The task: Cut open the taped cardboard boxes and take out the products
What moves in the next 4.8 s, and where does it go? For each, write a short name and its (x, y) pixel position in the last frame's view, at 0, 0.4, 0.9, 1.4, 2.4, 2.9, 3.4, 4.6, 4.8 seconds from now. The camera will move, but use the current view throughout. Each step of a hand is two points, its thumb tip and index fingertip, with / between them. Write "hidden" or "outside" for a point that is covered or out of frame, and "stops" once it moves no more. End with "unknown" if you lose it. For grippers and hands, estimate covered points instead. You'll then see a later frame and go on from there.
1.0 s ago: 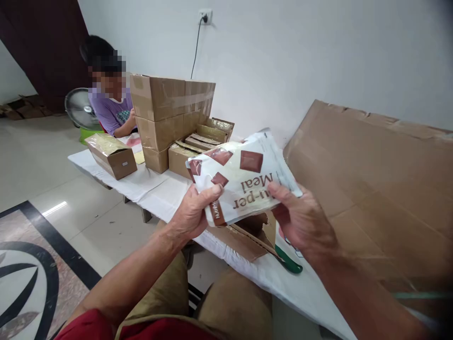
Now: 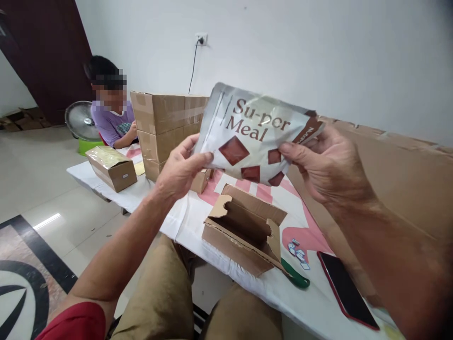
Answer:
white Su-per Meal pouch: (256, 135) (201, 152) (180, 180) (185, 180) (188, 175) stops
small taped cardboard box: (244, 231) (244, 231) (244, 231) (244, 231) (244, 231) (246, 232) (240, 236) (176, 192) (175, 192)
left hand: (217, 152)/(209, 140) (174, 158)/(171, 151) (170, 181)/(166, 180) (175, 181)/(174, 179) (186, 217)/(191, 205) (221, 219)/(217, 215) (219, 215)/(210, 205) (148, 184)/(149, 183) (154, 198)/(144, 195)
right hand: (272, 145)/(284, 132) (214, 157)/(221, 146) (192, 180)/(194, 176) (195, 180)/(198, 177) (251, 186)/(249, 185) (291, 252)/(269, 244) (284, 235)/(282, 219) (185, 204)/(197, 183) (187, 213)/(204, 190)

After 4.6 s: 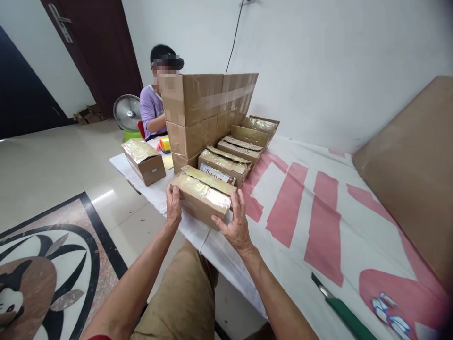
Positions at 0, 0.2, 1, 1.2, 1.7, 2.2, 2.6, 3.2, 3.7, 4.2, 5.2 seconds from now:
small taped cardboard box: (203, 195) (202, 195) (200, 193) (201, 192) (201, 192) (203, 191) (206, 192) (205, 192) (213, 184) (223, 171) (220, 171)
left hand: (173, 185)/(175, 182) (179, 201)/(169, 194) (206, 217)/(186, 197) (207, 219)/(188, 199) (207, 219)/(191, 201) (206, 222)/(191, 200) (202, 223)/(196, 202) (188, 215)/(181, 199) (217, 206)/(196, 184) (228, 190)/(210, 171) (155, 199)/(145, 179)
right hand: (213, 214)/(230, 190) (215, 224)/(238, 199) (218, 232)/(227, 205) (219, 231)/(227, 205) (221, 230)/(226, 207) (223, 228)/(226, 207) (227, 224)/(227, 211) (229, 225)/(227, 226) (228, 226)/(223, 220) (228, 225)/(224, 221) (184, 201)/(190, 183)

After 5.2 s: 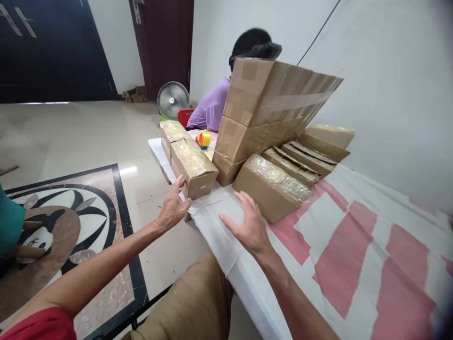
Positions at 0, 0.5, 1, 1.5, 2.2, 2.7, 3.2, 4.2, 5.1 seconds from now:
small taped cardboard box: (193, 167) (186, 167) (272, 282) outside outside outside outside outside outside
left hand: (187, 198)/(182, 174) (169, 212)/(173, 193) (210, 240)/(214, 211) (281, 301)/(282, 271) (272, 300)/(277, 262) (269, 302)/(283, 267) (266, 298)/(283, 271) (280, 309)/(290, 280) outside/(266, 339)
right hand: (220, 213)/(230, 193) (190, 180)/(203, 159) outside/(303, 267) outside outside outside/(332, 335) outside outside unknown

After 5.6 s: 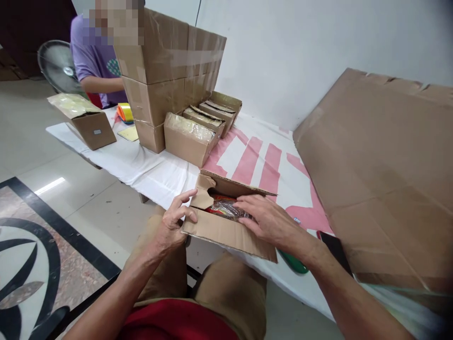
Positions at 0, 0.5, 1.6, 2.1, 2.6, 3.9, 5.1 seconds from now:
small taped cardboard box: (230, 217) (231, 216) (250, 192) (262, 193) stops
red rice cracker bag: (226, 208) (238, 212) (388, 186) (231, 215) (251, 218) (181, 161) (180, 151)
left hand: (195, 219)/(194, 223) (192, 212)/(193, 214) (226, 195)/(227, 187) (178, 199)/(199, 193) (187, 218)/(199, 167) (133, 174)/(131, 175) (183, 180)/(172, 166)
right hand: (240, 215)/(231, 208) (249, 199)/(246, 203) (428, 227)/(373, 178) (269, 255)/(244, 259) (287, 230)/(279, 194) (192, 191)/(208, 178) (193, 198)/(195, 187)

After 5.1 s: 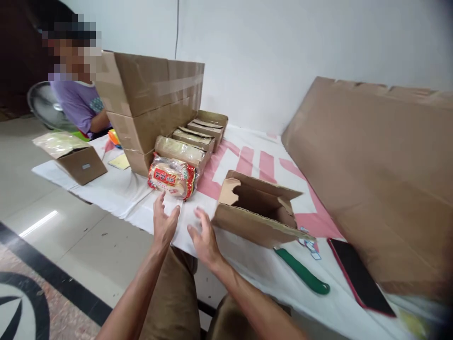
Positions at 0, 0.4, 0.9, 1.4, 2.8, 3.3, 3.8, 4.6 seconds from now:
small taped cardboard box: (258, 210) (258, 210) (216, 212) (160, 189) (163, 187) (173, 174) (181, 164) (179, 160)
left hand: (178, 205)/(166, 191) (226, 223)/(209, 193) (182, 212)/(166, 195) (131, 190)/(121, 180) (170, 211)/(149, 195) unknown
right hand: (192, 225)/(192, 212) (293, 268)/(309, 245) (234, 246)/(243, 214) (181, 221)/(190, 197) (185, 223)/(184, 207) (198, 215)/(199, 204) (199, 214)/(200, 205) (194, 214)/(193, 211)

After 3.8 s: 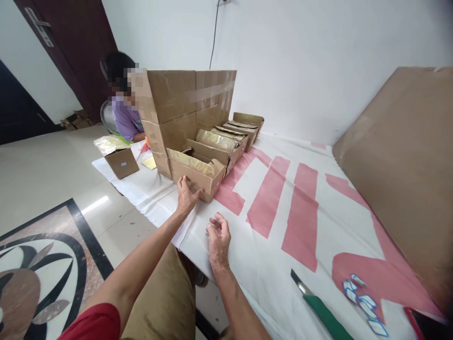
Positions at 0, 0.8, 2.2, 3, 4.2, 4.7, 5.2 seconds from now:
small taped cardboard box: (117, 156) (115, 152) (173, 208) (235, 249) (241, 258) (221, 255) (222, 253)
green utility knife: (323, 313) (323, 313) (323, 313) (323, 313) hidden (216, 233) (213, 234)
left hand: (203, 189)/(187, 174) (124, 164)/(123, 156) (190, 218)/(187, 221) (189, 238)/(185, 212) (203, 244)/(206, 203) stops
right hand: (210, 224)/(214, 214) (204, 223)/(205, 220) (210, 226)/(208, 216) (271, 274)/(278, 254) unknown

